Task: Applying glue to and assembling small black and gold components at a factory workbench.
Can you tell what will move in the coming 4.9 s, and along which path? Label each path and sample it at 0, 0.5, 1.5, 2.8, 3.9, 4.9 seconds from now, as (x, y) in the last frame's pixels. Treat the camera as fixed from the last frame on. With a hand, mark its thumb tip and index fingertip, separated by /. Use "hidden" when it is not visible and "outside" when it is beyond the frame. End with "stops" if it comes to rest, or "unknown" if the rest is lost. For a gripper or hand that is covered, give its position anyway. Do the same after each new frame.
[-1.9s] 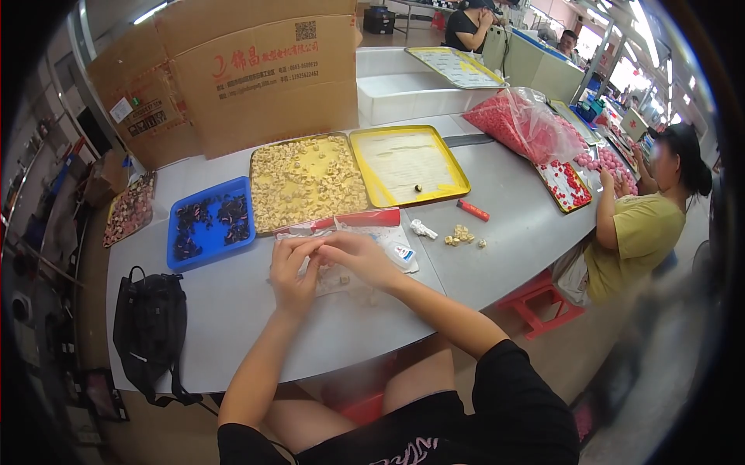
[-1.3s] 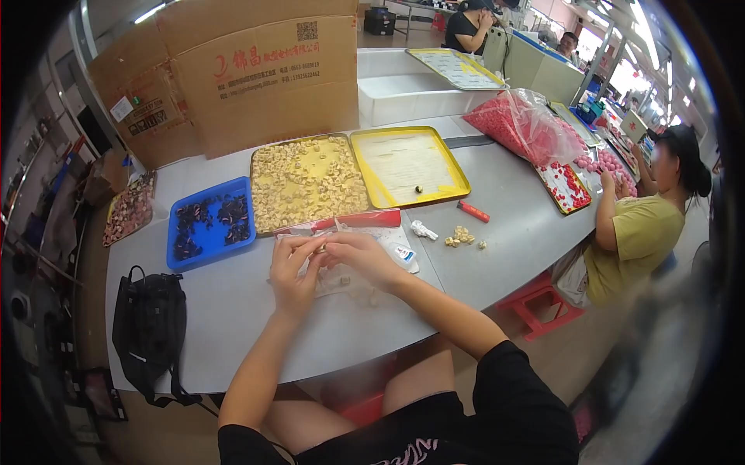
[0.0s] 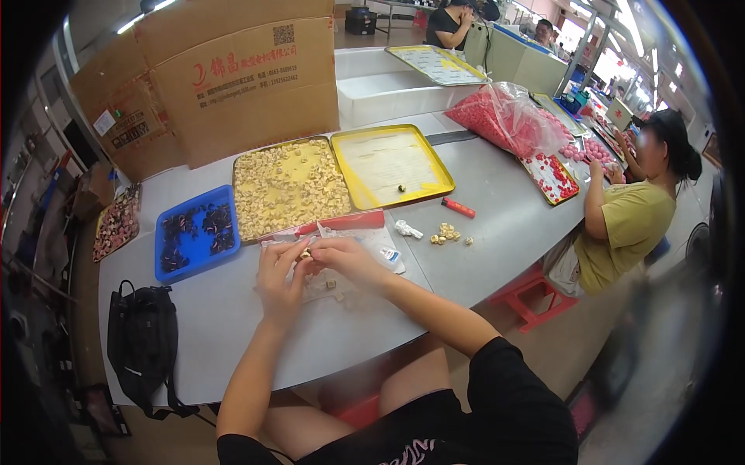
left hand: (309, 260)/(305, 240) (308, 261)/(305, 245) (307, 261)/(305, 247) (317, 261)/(310, 242) (309, 261)/(308, 246) (310, 261)/(322, 250)

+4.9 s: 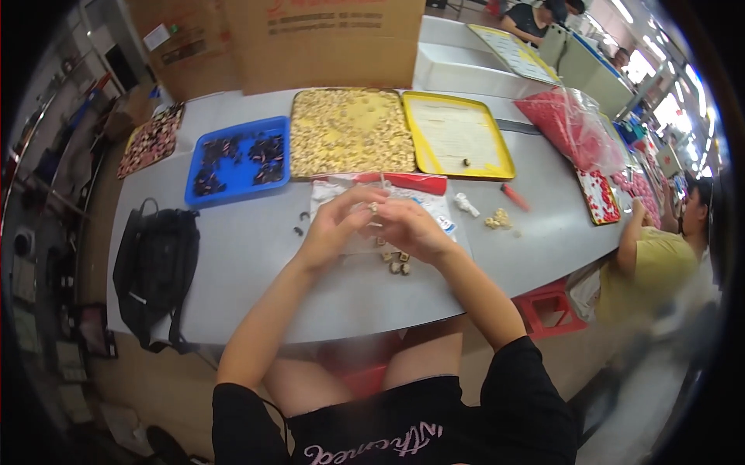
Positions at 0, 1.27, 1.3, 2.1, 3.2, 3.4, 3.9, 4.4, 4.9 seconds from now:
black and gold cube component: (374, 207) (365, 213) (365, 213) (364, 212) hidden hidden (397, 221) (391, 235) (391, 235)
black C-shaped piece: (304, 215) (304, 215) (304, 215) (304, 215) hidden hidden hidden (299, 231) (307, 214)
left hand: (367, 212)/(380, 204) (365, 213)/(371, 208) (365, 213)/(371, 208) (367, 215)/(369, 210) (366, 212)/(364, 200) (364, 214)/(362, 201) (327, 188)/(323, 180) (302, 242)/(300, 227) (297, 233)/(295, 226)
right hand: (383, 206)/(362, 213) (372, 213)/(355, 223) (372, 213)/(355, 223) (370, 216)/(354, 225) (375, 202)/(359, 208) (374, 205)/(358, 208) (405, 230)/(399, 219) (431, 226)/(440, 204) (439, 228)/(446, 209)

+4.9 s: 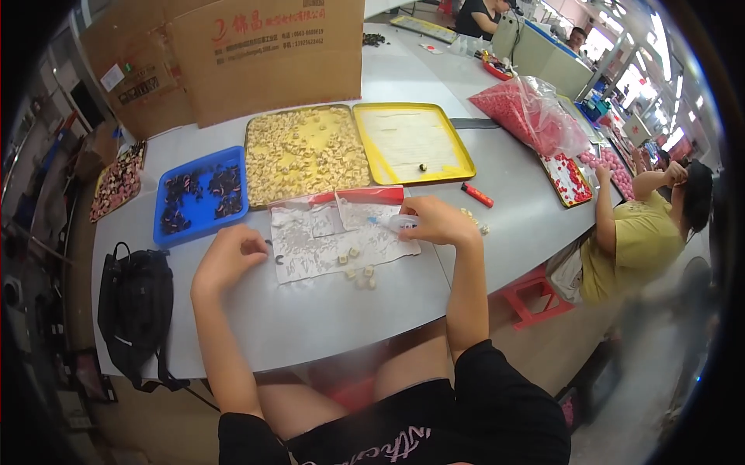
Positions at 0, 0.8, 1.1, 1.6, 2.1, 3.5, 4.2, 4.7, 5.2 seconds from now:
white glue bottle with blue nozzle: (402, 223) (379, 167) (376, 170) (390, 172) (379, 184) (365, 197) (371, 193) stops
black C-shaped piece: (269, 242) (313, 228) (320, 230) (318, 226) (331, 233) stops
left hand: (263, 262)/(260, 255) (309, 232)/(310, 225) (318, 233)/(318, 227) (323, 234)/(317, 221) (337, 242)/(327, 212) (340, 245)/(327, 214) stops
right hand: (402, 237)/(408, 217) (381, 172)/(373, 164) (380, 172)/(368, 165) (400, 165)/(383, 157) (403, 165)/(382, 175) (376, 184)/(369, 187) (381, 181)/(375, 185) stops

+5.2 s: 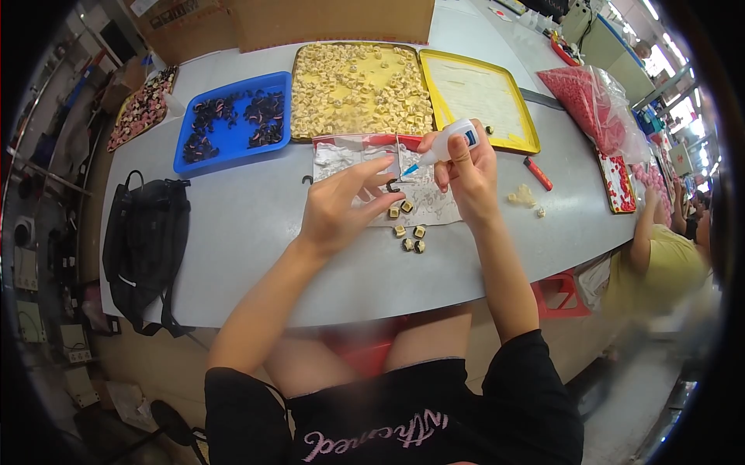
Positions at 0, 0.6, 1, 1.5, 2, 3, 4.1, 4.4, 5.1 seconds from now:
white glue bottle with blue nozzle: (449, 142) (499, 117) (475, 155) (449, 194) (449, 194) hidden hidden hidden hidden
black C-shaped piece: (393, 186) (384, 179) (375, 176) (377, 180) (383, 177) (366, 165) (373, 165) (375, 168) (383, 169)
small gold cube piece: hidden hidden hidden hidden (510, 197) (401, 152) (406, 154) (394, 164) (396, 168)
left hand: (398, 196)/(390, 159) (386, 189)/(373, 152) (376, 185)/(365, 148) (376, 187)/(367, 152) (384, 189)/(376, 155) (368, 175)/(354, 144) (379, 178)/(364, 147) (377, 179)/(366, 152) (385, 181)/(373, 154)
right hand: (459, 131)/(450, 134) (500, 115)/(495, 111) (442, 198)/(453, 182) (512, 215)/(525, 204) (507, 204)/(513, 198) (401, 163)/(404, 143) (406, 164)/(400, 150) (399, 170)/(391, 155) (400, 168)/(400, 163)

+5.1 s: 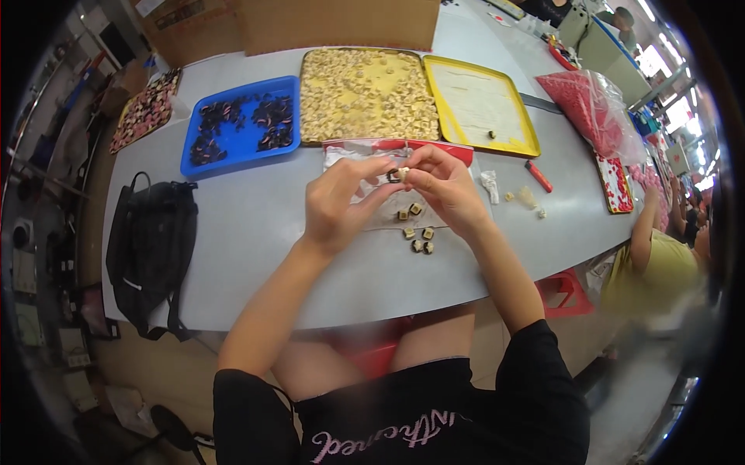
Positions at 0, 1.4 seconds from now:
left hand: (394, 186)/(383, 160) (395, 197)/(393, 173)
right hand: (408, 175)/(408, 169) (405, 188)/(396, 159)

